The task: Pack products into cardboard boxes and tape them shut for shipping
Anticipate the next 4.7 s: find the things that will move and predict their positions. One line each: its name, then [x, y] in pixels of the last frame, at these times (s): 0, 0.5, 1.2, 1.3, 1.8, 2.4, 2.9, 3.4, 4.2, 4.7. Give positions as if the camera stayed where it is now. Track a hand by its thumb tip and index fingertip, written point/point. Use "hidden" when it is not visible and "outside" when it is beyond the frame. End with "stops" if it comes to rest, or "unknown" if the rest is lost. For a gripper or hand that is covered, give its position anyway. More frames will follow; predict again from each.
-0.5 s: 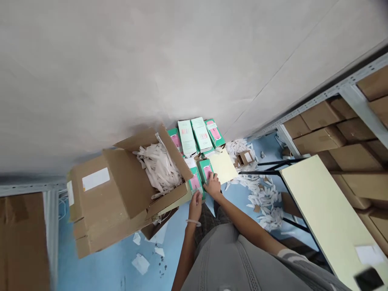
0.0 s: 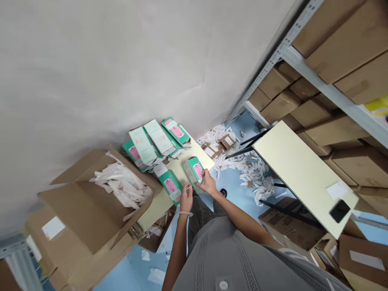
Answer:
green and white product box: [194, 171] [260, 167] [309, 171] [310, 170] [326, 165] [317, 172] [333, 172] [331, 172] [328, 172] [324, 171]
left hand: [192, 185]/[190, 183] [262, 177]/[254, 174] [316, 165]/[309, 166] [318, 164]/[311, 164] [336, 164]/[321, 163] [317, 177]/[318, 166] [333, 170]/[334, 171] [328, 168]/[331, 170] [319, 179]/[330, 166] [319, 177]/[327, 168]
right hand: [198, 183]/[202, 177] [269, 183]/[273, 178] [313, 171]/[309, 173] [313, 170]/[308, 170] [337, 171]/[334, 167] [319, 179]/[324, 171] [339, 177]/[334, 175] [340, 177]/[335, 169] [324, 173]/[326, 172] [320, 173]/[323, 169]

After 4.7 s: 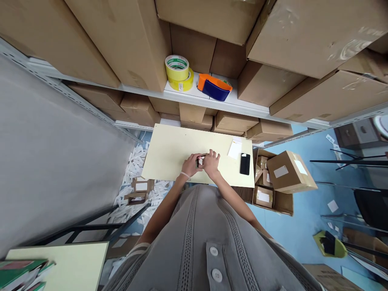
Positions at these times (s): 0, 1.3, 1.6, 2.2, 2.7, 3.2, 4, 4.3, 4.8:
green and white product box: [201, 162] [210, 164] stops
pink bottle: hidden [232, 157] [234, 151] [239, 154] [242, 155] [244, 151] [240, 150] [236, 150] [231, 152]
left hand: [202, 170]/[202, 156] [218, 157]/[217, 154] [225, 158]/[218, 146] [229, 162]/[230, 139] [222, 155]/[216, 139] [232, 168]/[227, 149] [218, 150]/[218, 146] [219, 150]/[216, 147] [227, 157]/[219, 141]
right hand: [201, 165]/[202, 158] [262, 160]/[250, 148] [268, 153]/[250, 144] [261, 152]/[248, 149] [273, 161]/[266, 147] [274, 146]/[255, 139] [268, 152]/[261, 140] [270, 151]/[259, 139] [256, 144]/[240, 145]

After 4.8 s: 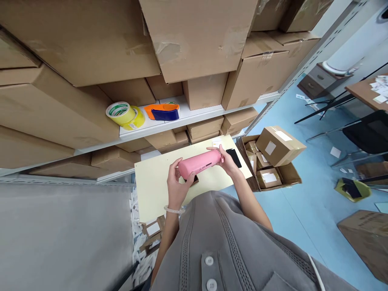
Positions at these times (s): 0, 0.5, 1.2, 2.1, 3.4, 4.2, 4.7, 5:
pink bottle: [199, 162] [194, 167] [190, 167] [193, 168] [190, 177] [190, 177] hidden hidden
left hand: [194, 172]/[182, 159] [204, 170]/[188, 154] [172, 168]/[184, 169] unknown
right hand: [219, 144]/[208, 150] [200, 167]/[195, 176] [203, 166]/[200, 151] [192, 178]/[192, 154] [185, 181]/[188, 171] [198, 171]/[192, 164] [193, 183]/[192, 169] [192, 179]/[193, 169]

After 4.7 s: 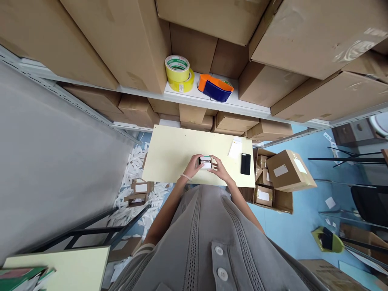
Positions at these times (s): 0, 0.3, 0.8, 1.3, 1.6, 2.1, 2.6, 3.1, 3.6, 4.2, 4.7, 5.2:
green and white product box: [206, 162] [207, 161] [180, 145] [158, 132] stops
left hand: [203, 164]/[203, 156] [205, 165]/[206, 159] [178, 147]/[180, 142] [152, 132]/[154, 127] [152, 132]/[154, 127] [145, 145]/[144, 136] [133, 241]/[117, 236] outside outside outside outside unknown
right hand: [208, 169]/[210, 155] [208, 165]/[210, 156] [178, 147]/[185, 140] [153, 132]/[161, 127] [152, 131]/[161, 127] [169, 139]/[177, 128] [191, 177]/[189, 160] [145, 286]/[125, 277] outside outside outside outside

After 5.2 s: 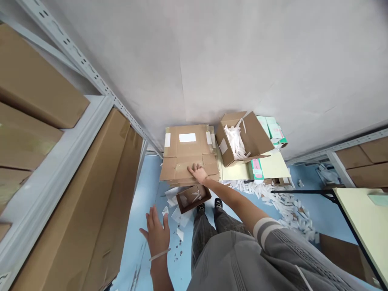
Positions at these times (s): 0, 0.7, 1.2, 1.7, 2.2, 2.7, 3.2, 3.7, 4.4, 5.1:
cardboard shipping box with white labels: [189, 152] [217, 137] [266, 175] [332, 211] outside outside outside outside outside outside
left hand: [164, 214]/[154, 206] [180, 179]/[170, 170] [228, 176]/[216, 160] [316, 203]/[296, 194] [377, 215]/[358, 207] outside outside outside outside outside
right hand: [195, 174]/[189, 167] [255, 173]/[251, 171] [343, 247]/[324, 230] outside outside outside outside outside outside outside

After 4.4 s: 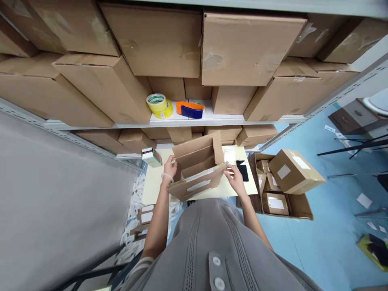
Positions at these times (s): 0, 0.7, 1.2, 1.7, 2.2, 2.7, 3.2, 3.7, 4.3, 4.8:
cardboard shipping box with white labels: [198, 167] [194, 169] [196, 168] [197, 167] [194, 176] [193, 167] [194, 172] [193, 169] stops
left hand: [176, 163]/[177, 158] [172, 155]/[172, 152] [163, 162]/[167, 156] [167, 166]/[169, 162] [170, 176]/[171, 172] [170, 169]/[170, 162] [174, 172]/[167, 163] [175, 171]/[170, 162] [183, 170]/[182, 161] [189, 172]/[189, 162]
right hand: [224, 171]/[224, 167] [224, 172]/[221, 173] [225, 166]/[222, 169] [223, 165]/[226, 158] [221, 171]/[218, 171] [220, 168]/[218, 166] [219, 172]/[220, 163] [218, 170]/[213, 157] [213, 172]/[213, 162] [198, 129]/[194, 123]

